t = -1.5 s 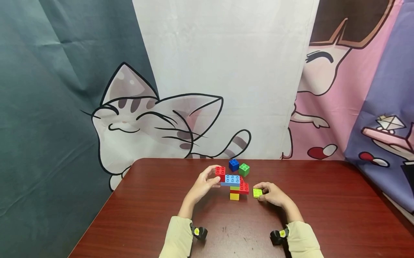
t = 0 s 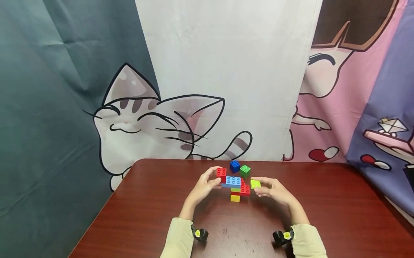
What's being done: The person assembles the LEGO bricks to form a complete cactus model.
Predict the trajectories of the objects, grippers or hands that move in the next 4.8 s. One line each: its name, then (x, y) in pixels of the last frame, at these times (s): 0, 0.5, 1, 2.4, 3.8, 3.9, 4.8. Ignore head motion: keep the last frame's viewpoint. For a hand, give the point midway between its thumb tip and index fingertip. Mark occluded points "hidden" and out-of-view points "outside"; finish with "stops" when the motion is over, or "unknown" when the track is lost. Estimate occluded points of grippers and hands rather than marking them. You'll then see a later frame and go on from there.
flat lime green LEGO piece: (256, 184) (252, 186) (250, 187) (249, 188) stops
right hand: (254, 186) (251, 185) (248, 186) (246, 185) (248, 182) (250, 179) (242, 182)

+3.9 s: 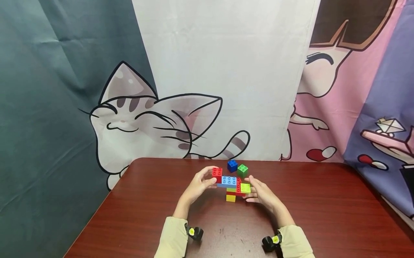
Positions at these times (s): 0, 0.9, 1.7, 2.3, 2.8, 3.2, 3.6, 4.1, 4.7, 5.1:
red square LEGO brick: (239, 181) (239, 181) (239, 182) (254, 176) (257, 176) (251, 181) (251, 182) stops
right hand: (247, 179) (240, 181) (242, 185) (255, 176) (259, 171) (251, 177) (251, 178) (249, 178) stops

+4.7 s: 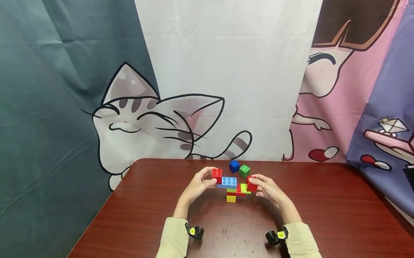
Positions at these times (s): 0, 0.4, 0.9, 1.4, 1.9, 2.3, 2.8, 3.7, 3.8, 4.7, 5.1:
right hand: (249, 179) (249, 179) (248, 179) (248, 179) (248, 179) (254, 171) (252, 170) (246, 171) (247, 170) (253, 166) (248, 161)

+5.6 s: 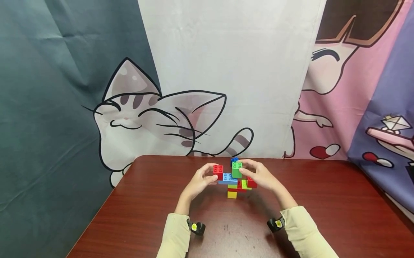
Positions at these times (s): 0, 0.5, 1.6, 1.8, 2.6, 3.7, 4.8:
right hand: (238, 168) (234, 171) (233, 172) (234, 171) (240, 157) (235, 160) (241, 153)

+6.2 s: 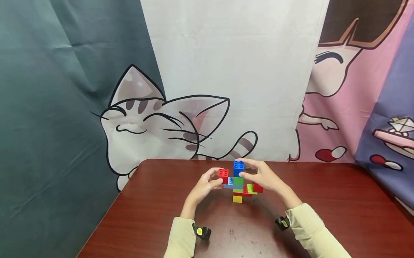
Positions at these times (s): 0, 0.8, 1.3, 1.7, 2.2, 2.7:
multicolored LEGO cactus model: (237, 187) (238, 187) (238, 187) (240, 182) (246, 182) (240, 172)
flat lime green LEGO piece: (251, 189) (251, 189) (251, 188) (255, 189) (261, 190) (256, 177)
red square LEGO brick: (257, 188) (258, 188) (258, 187) (262, 183) (267, 182) (261, 167)
green square LEGO brick: (238, 181) (238, 181) (238, 180) (241, 174) (247, 172) (238, 161)
dark blue square LEGO brick: (239, 168) (239, 168) (239, 167) (242, 160) (247, 158) (237, 147)
left hand: (224, 175) (224, 175) (224, 173) (228, 172) (234, 172) (227, 165)
right hand: (238, 168) (238, 169) (238, 166) (242, 157) (247, 154) (258, 162)

